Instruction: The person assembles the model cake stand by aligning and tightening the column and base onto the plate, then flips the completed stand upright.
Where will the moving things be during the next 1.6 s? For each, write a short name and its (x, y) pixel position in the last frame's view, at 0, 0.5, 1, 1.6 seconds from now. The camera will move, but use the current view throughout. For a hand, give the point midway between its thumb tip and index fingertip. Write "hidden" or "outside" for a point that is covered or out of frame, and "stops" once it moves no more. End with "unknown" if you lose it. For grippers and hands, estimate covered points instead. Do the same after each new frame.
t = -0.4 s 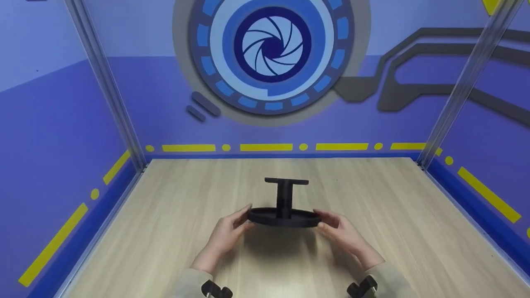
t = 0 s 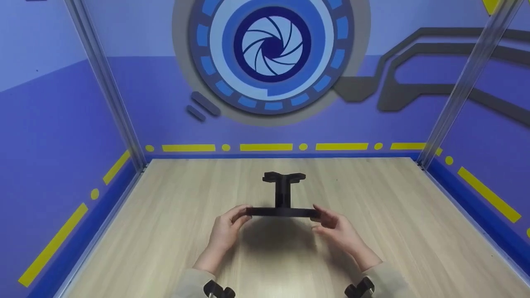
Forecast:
left hand: (255, 215) (254, 210) (255, 202) (254, 201)
right hand: (316, 218) (319, 214) (321, 203) (320, 200)

